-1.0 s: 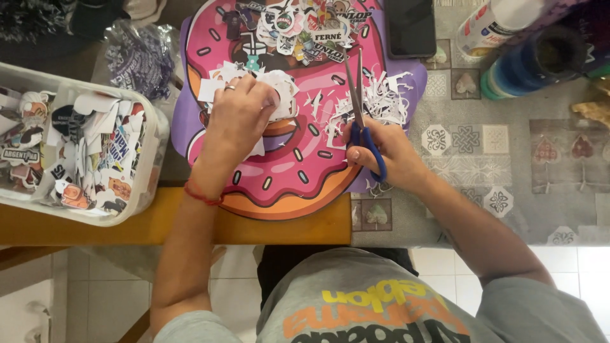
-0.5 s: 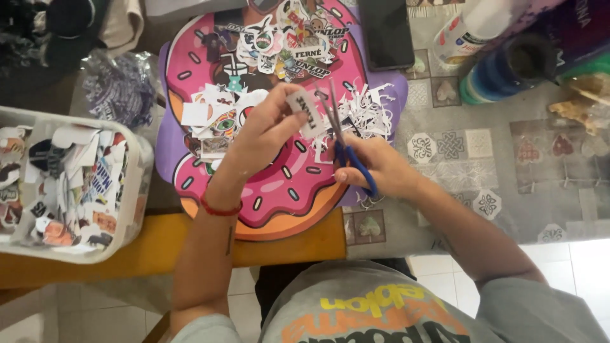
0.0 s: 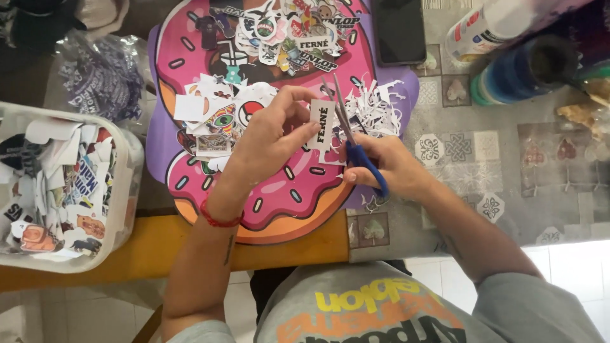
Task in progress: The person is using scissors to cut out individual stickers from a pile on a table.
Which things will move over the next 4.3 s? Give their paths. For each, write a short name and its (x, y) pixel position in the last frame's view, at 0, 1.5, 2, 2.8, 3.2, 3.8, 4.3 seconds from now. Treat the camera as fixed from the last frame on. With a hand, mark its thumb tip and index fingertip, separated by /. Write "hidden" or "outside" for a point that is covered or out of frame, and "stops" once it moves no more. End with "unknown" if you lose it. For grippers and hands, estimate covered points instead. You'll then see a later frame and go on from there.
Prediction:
white FERNÉ sticker: (321, 125) (314, 112) (318, 120) (309, 105) (312, 111) (306, 102) (313, 110)
left hand: (315, 128)/(316, 100) (306, 109)/(314, 110) (308, 117)/(317, 117) (308, 112)/(308, 108) (308, 112)/(305, 130) (304, 106)/(301, 117) (311, 109)/(305, 126)

